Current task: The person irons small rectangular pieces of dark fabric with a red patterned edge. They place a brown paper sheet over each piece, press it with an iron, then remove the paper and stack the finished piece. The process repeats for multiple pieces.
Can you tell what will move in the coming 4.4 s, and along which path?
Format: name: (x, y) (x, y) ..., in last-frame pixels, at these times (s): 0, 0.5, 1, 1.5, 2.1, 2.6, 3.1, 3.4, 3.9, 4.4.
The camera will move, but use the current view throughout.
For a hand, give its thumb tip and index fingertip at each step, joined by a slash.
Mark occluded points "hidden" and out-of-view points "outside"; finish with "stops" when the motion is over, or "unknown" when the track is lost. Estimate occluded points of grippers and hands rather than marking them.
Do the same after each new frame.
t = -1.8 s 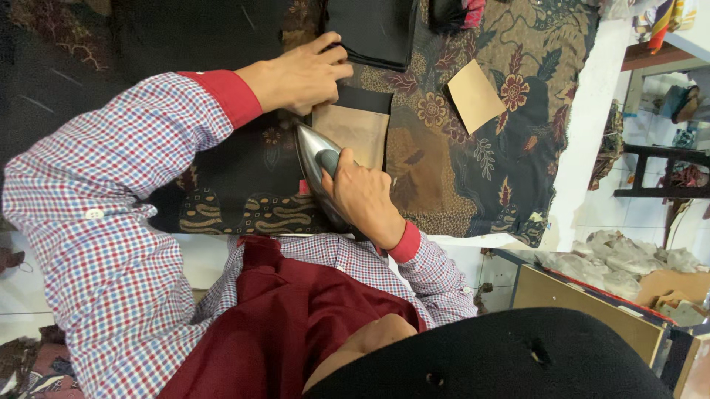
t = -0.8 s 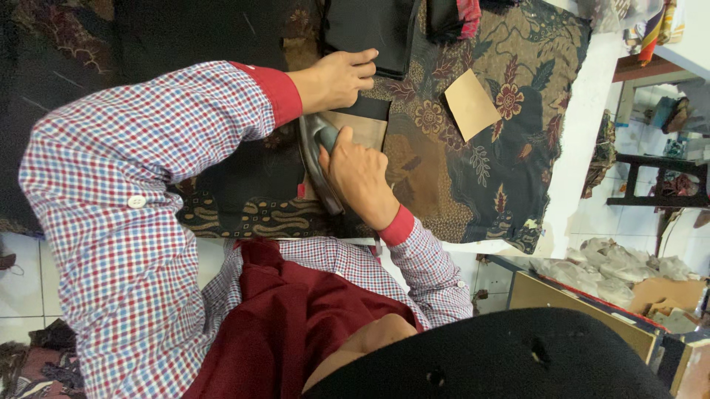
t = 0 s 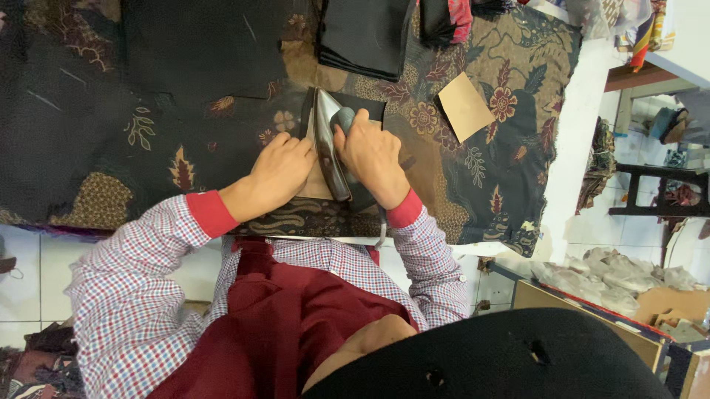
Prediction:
grey clothes iron: (335, 142) (551, 132) stops
small brown paper card: (465, 106) (465, 106) (458, 105) (292, 141) (309, 126) (314, 109) (468, 103) stops
black fabric piece with red edge: (361, 110) (361, 110) (361, 110) (361, 110) (361, 110) (361, 110) (361, 110) (361, 110) (377, 91) (371, 95)
left hand: (303, 173)/(309, 159) (322, 184)/(321, 163) (339, 176)/(338, 169) (352, 187)/(354, 169) (355, 190)/(356, 181) (345, 180)/(350, 167) (354, 157)/(371, 141) (358, 163)/(387, 142) (359, 169)/(379, 147) (361, 169)/(378, 147)
right hand: (335, 125)/(360, 125) (554, 145)/(581, 143) (440, 131)/(466, 107) (316, 169)/(289, 159) (315, 145)/(297, 143) (330, 119)/(310, 104) (405, 126)/(407, 124) (385, 126)/(392, 123) (381, 117)/(389, 108) (393, 131)/(395, 125)

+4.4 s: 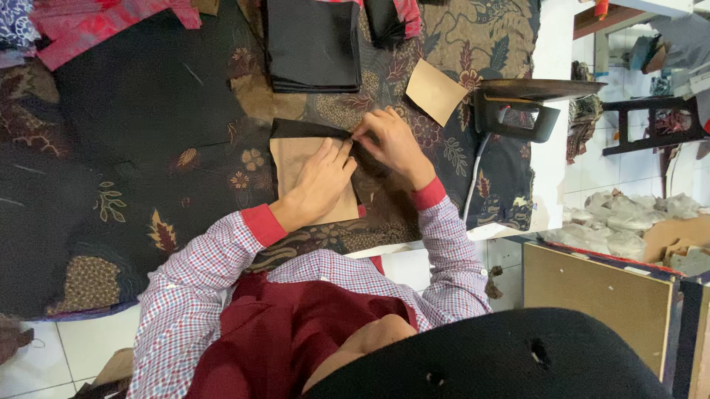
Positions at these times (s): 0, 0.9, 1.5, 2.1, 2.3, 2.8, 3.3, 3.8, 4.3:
grey clothes iron: (524, 106) (524, 106) (524, 106) (425, 150) (381, 166) (376, 163) (388, 171) stops
black fabric piece with red edge: (311, 130) (312, 145) (310, 145) (308, 148) (302, 147) (298, 146) (281, 136) stops
left hand: (337, 182)/(349, 157) (335, 182)/(349, 157) (335, 188)/(348, 162) (335, 190)/(346, 167) (335, 192)/(343, 169) (289, 177)/(287, 177) (267, 169)/(254, 146) (267, 170)/(260, 145) (262, 171)/(265, 148)
right hand: (360, 139)/(360, 133) (393, 139)/(393, 123) (484, 125)/(515, 131) (423, 144)/(441, 139) (365, 157)/(391, 145) (357, 153)/(389, 116) (287, 141)/(282, 127) (285, 129)/(282, 123) (278, 123)/(284, 120)

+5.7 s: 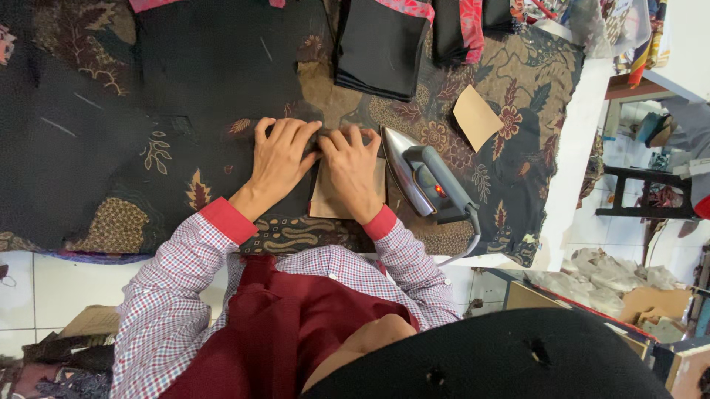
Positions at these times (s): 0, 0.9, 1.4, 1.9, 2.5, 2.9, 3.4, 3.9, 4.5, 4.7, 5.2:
grey clothes iron: (427, 180) (402, 137) (375, 129) (380, 132) (464, 173) (564, 162) (571, 173) stops
small brown paper card: (477, 117) (477, 117) (477, 117) (477, 117) (477, 117) (477, 117) (480, 105) (376, 149) (359, 139) (352, 155) (435, 157)
black fabric piece with red edge: (338, 139) (357, 138) stops
left hand: (314, 154)/(316, 128) (321, 156)/(317, 150) (317, 161)/(315, 152) (319, 169)/(314, 165) (315, 172)/(316, 148) (318, 172)/(320, 156) (318, 173)/(318, 157) (316, 174)/(314, 159) (316, 175)/(310, 146) (314, 176)/(309, 135) (312, 172)/(324, 136)
right hand: (328, 151)/(322, 138) (375, 137)/(407, 127) (346, 139)/(370, 121) (345, 152)/(363, 129) (445, 167)/(457, 154) (552, 168)/(553, 169) (461, 105)/(469, 79) (364, 168)/(353, 133) (347, 149)/(333, 116) (337, 167)/(324, 135) (417, 168)/(419, 138)

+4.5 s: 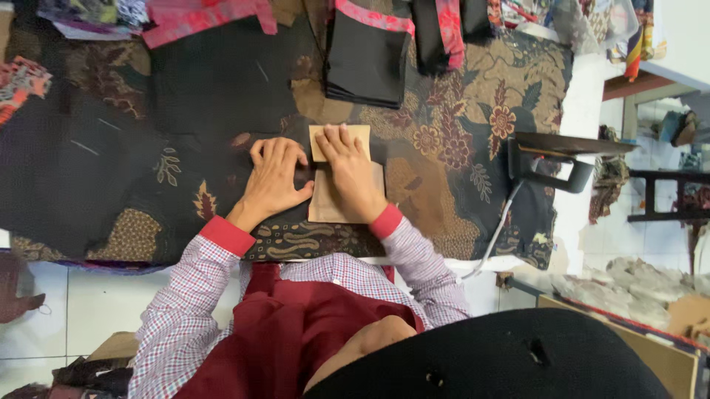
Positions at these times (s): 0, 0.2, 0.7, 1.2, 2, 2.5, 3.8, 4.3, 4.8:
small brown paper card: (339, 144) (332, 161) (397, 151) (455, 172) stops
large stained brown paper sheet: (342, 193) (342, 193) (342, 193) (344, 187) (458, 133) stops
black fabric piece with red edge: (345, 146) (345, 146) (345, 146) (345, 146) (343, 179) (335, 180) (347, 40) (352, 47) (348, 47)
left hand: (310, 185)/(302, 158) (308, 186)/(299, 147) (306, 183)/(315, 148) (306, 177)/(312, 147) (292, 210)/(299, 203) (294, 211)/(301, 204) outside outside (315, 1)/outside
right hand: (339, 159)/(323, 129) (331, 177)/(316, 148) (406, 170)/(403, 141) (368, 219)/(362, 207) (385, 216)/(387, 204) (353, 238)/(364, 207) (388, 15)/outside (394, 16)/outside (381, 32)/(404, 8)

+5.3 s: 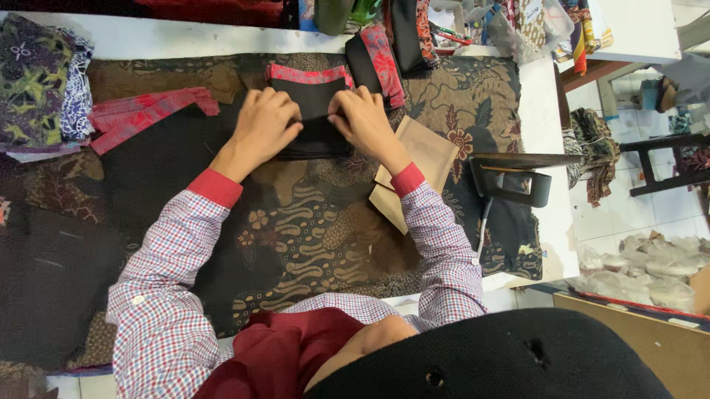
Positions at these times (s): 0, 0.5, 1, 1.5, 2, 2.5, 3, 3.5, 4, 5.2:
stack of black fabric pieces with red edges: (309, 116) (309, 116) (309, 112) (303, 113) (304, 129) (314, 232) (320, 248) (323, 251) (324, 250) (320, 245)
left hand: (300, 127)/(295, 118) (279, 142)/(287, 127) (284, 98)/(252, 77) (291, 106)/(270, 78) (267, 114)/(272, 100) (281, 266)/(299, 250) (285, 276)/(304, 264) (290, 285)/(286, 227) (285, 287)/(305, 249) (289, 277)/(288, 259)
right hand: (332, 121)/(335, 111) (347, 131)/(345, 121) (326, 101)/(349, 83) (318, 98)/(315, 79) (332, 121)/(330, 100) (356, 257)/(337, 242) (362, 264)/(347, 255) (365, 264)/(349, 256) (363, 262)/(349, 252) (364, 261)/(355, 247)

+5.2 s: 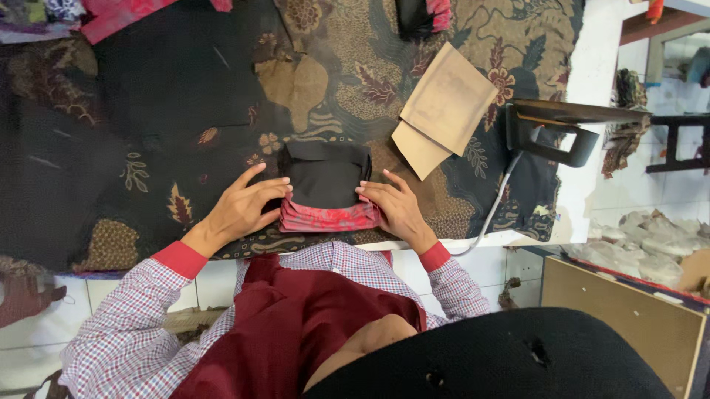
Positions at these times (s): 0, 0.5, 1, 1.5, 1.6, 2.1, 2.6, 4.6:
stack of black fabric pieces with red edges: (327, 188) (331, 169) (328, 168) (332, 168) (330, 169) (322, 178) (301, 144) hidden
folded black and red fabric bundle: (424, 18) (424, 18) (424, 18) (424, 18) (424, 18) outside outside hidden
left hand: (285, 211)/(285, 192) (292, 189)/(281, 154) (294, 166)/(284, 134) (328, 168)/(335, 133) (329, 171)/(331, 136) (327, 188)/(329, 166) (297, 132)/(303, 117) unknown
right hand: (366, 206)/(360, 190) (370, 183)/(372, 164) (369, 165)/(384, 145) (403, 105)/(426, 85) (433, 31)/(455, 29) outside outside (378, 185)/(388, 155)

